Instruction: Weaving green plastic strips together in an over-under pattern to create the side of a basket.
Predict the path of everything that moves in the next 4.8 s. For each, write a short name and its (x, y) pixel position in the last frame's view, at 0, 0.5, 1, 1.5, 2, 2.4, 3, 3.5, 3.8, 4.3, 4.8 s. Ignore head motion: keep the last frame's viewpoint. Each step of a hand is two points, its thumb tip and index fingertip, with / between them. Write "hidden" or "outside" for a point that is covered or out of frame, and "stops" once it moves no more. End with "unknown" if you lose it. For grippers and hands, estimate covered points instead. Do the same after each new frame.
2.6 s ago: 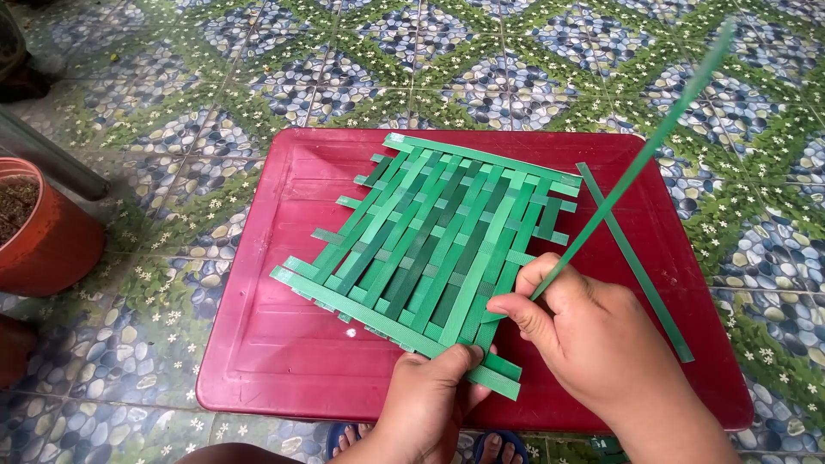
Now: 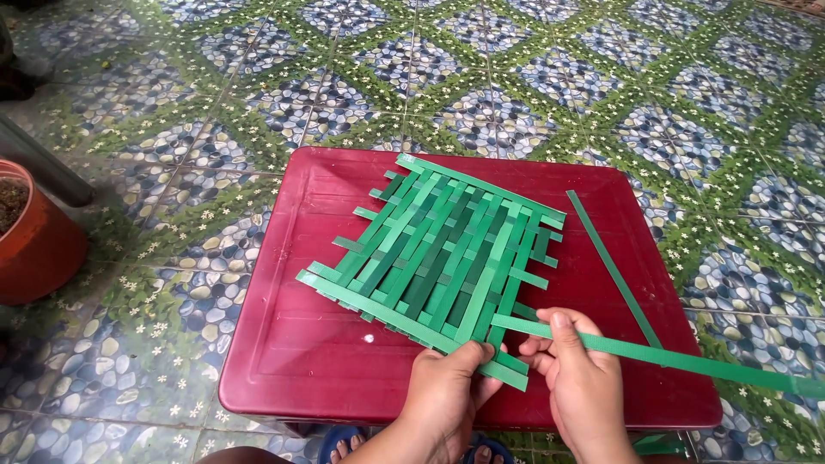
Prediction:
loose green plastic strip: (651, 356) (628, 357) (621, 359) (620, 361) (615, 367) (612, 370) (613, 368) (610, 373) (606, 375) (620, 378) (623, 376)
left hand: (488, 346)/(492, 348) (470, 328)/(484, 328) (463, 327)/(478, 328) (461, 323)/(468, 320) (461, 318)/(470, 315) (459, 314)/(467, 311) (458, 315)/(466, 311) (458, 318)/(466, 313) (463, 315)/(472, 311) (467, 314)/(477, 309) (471, 314)/(480, 309)
right hand: (557, 317)/(538, 312) (541, 321)/(531, 324) (536, 323)/(490, 316) (524, 326)/(503, 315) (521, 329)/(502, 317) (520, 331)/(499, 318) (529, 327)/(505, 315) (526, 326)/(500, 312) (528, 328)/(502, 312) (537, 319)/(508, 302) (545, 323)/(513, 304)

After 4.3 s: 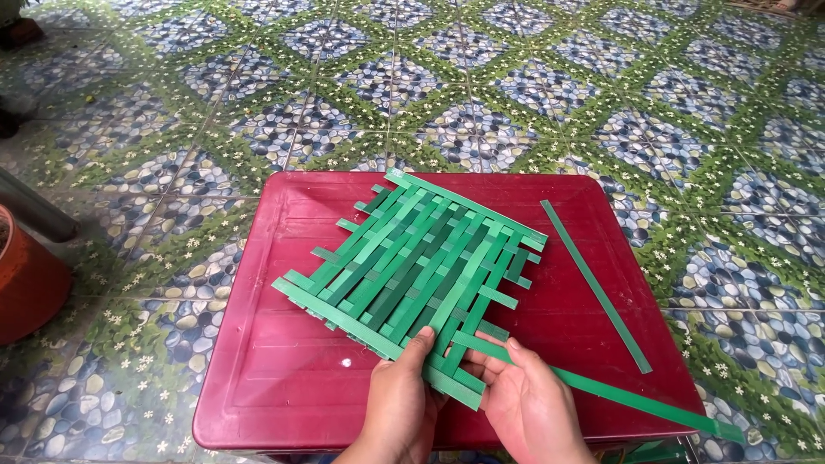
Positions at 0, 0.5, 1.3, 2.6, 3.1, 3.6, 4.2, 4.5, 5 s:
woven green plastic panel: (410, 275) (410, 273) (421, 275) (417, 185) (555, 323) (552, 319) (450, 294) (442, 293) (436, 293)
loose green plastic strip: (593, 385) (597, 383) (622, 393) (621, 323) hidden hidden (617, 277) (610, 292) (598, 296)
left hand: (441, 329)/(452, 323) (445, 328)/(455, 322) (449, 325)/(461, 318) (406, 316)/(413, 306) (410, 309)/(435, 279) (392, 303)/(430, 296) (337, 268)/(348, 251) (333, 264)/(343, 246) (326, 261)/(335, 243)
right hand: (509, 331)/(482, 314) (518, 334)/(488, 316) (531, 351)/(501, 333) (623, 303)/(568, 283) unknown

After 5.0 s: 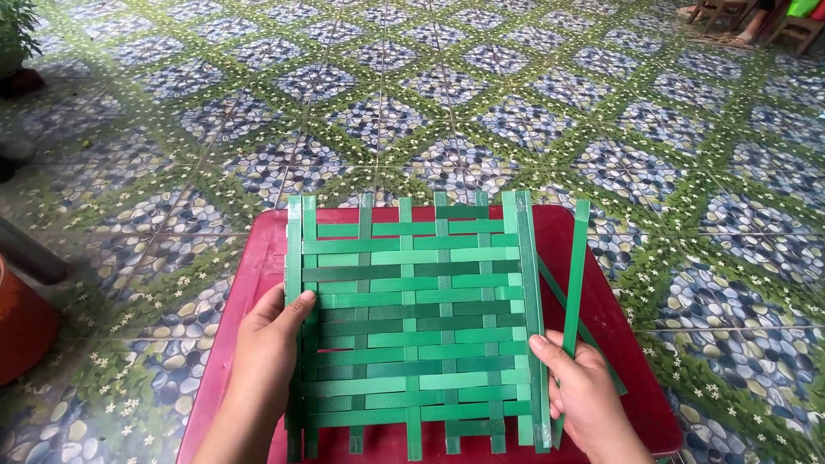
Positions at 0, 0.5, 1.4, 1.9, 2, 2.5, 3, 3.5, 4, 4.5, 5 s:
woven green plastic panel: (416, 322) (418, 323) (418, 324) (421, 326) (421, 326) (420, 329) (425, 308) (452, 274) (450, 280) stops
left hand: (309, 295)/(318, 278) (315, 298)/(322, 279) (321, 302)/(326, 281) (323, 302)/(329, 283) (325, 303)/(331, 284) (360, 336)/(297, 275) (248, 280)/(317, 275) (357, 312)/(359, 320) (373, 325)/(380, 339) (375, 321)/(377, 331) (372, 324)/(371, 332)
right hand: (538, 340)/(537, 332) (535, 342)/(535, 333) (534, 341)/(535, 334) (537, 342)/(538, 333) (537, 342)/(539, 333) (533, 340)/(537, 331) (542, 330)/(539, 332) (548, 325)/(561, 338) (551, 326)/(561, 336) stops

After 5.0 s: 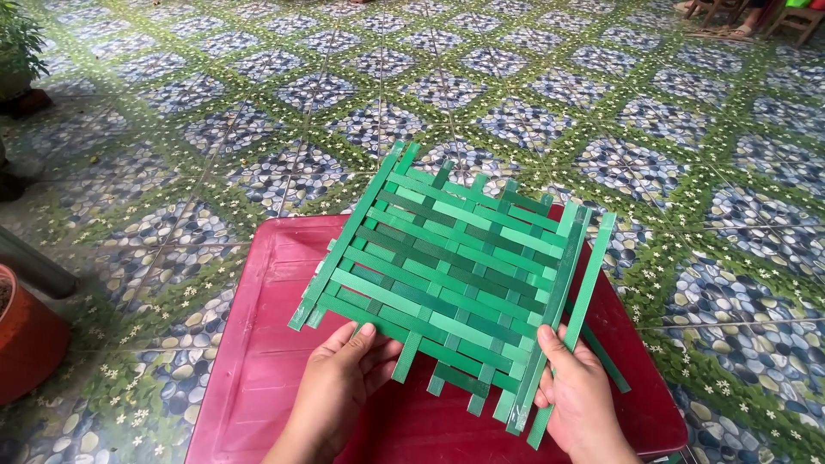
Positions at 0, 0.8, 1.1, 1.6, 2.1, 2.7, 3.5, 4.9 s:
woven green plastic panel: (443, 282) (448, 277) (447, 275) (438, 291) (435, 298) (421, 293) (384, 341) (426, 316)
loose green plastic strip: (574, 327) (580, 323) (579, 322) (575, 324) (577, 326) (584, 328) (650, 245) (671, 240)
left hand: (371, 328)/(371, 337) (374, 329)/(370, 341) (371, 329)/(365, 344) (360, 324)/(362, 331) (358, 326)/(362, 336) (339, 313)/(341, 321) (295, 288)/(313, 299) (308, 287)/(314, 276)
right hand: (545, 328)/(555, 335) (549, 327)/(559, 334) (549, 327)/(560, 336) (544, 329)/(540, 326) (546, 327)/(541, 328) (577, 323)/(538, 307) (623, 244)/(585, 242) (596, 241)/(587, 234)

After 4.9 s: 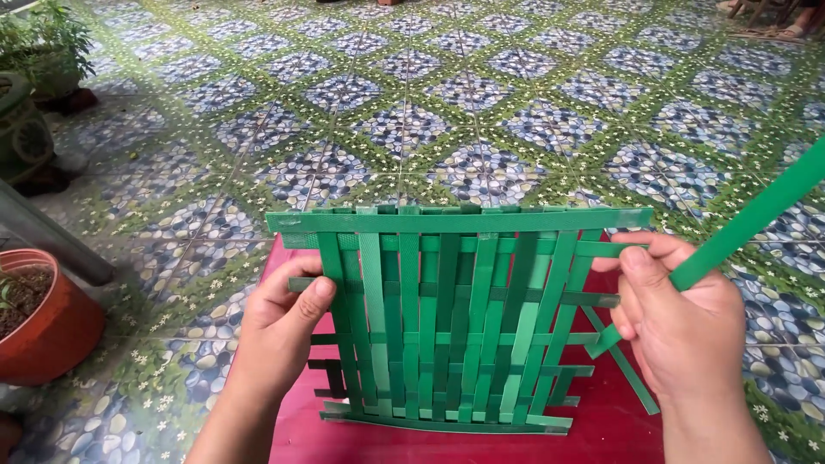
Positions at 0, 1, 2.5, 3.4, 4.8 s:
loose green plastic strip: (713, 254) (626, 263) (738, 252) (739, 263) (649, 277)
left hand: (327, 286)/(334, 276) (297, 275)/(313, 305) (261, 295)/(288, 291) (288, 304)/(306, 288) (318, 312)/(315, 326)
right hand: (628, 252)/(618, 244) (573, 283)/(568, 284) (643, 264)/(636, 280) (649, 269)/(633, 267) (588, 296)/(575, 296)

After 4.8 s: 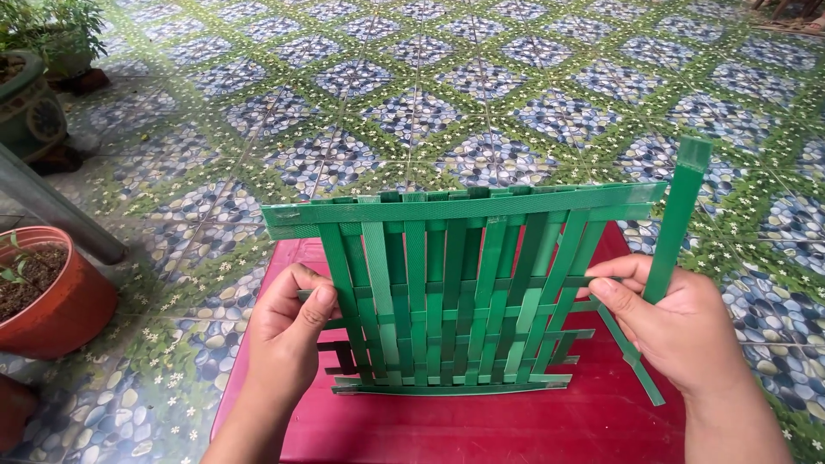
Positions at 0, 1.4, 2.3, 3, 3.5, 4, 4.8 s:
woven green plastic panel: (451, 294) (454, 292) (464, 303) (456, 306) (448, 305) (417, 297) (416, 343)
loose green plastic strip: (663, 264) (666, 259) (706, 246) (733, 242) (788, 246) (694, 256) (594, 275)
left hand: (329, 290)/(325, 303) (321, 290)/(332, 277) (318, 246)/(337, 250) (327, 284)/(334, 281) (313, 276)/(317, 267) (295, 246)/(294, 256) (307, 281)/(314, 285)
right hand: (598, 282)/(585, 282) (602, 280)/(593, 276) (631, 262)/(615, 263) (639, 253)/(621, 258) (702, 259)/(668, 225) (639, 268)/(615, 252) (580, 299)/(559, 291)

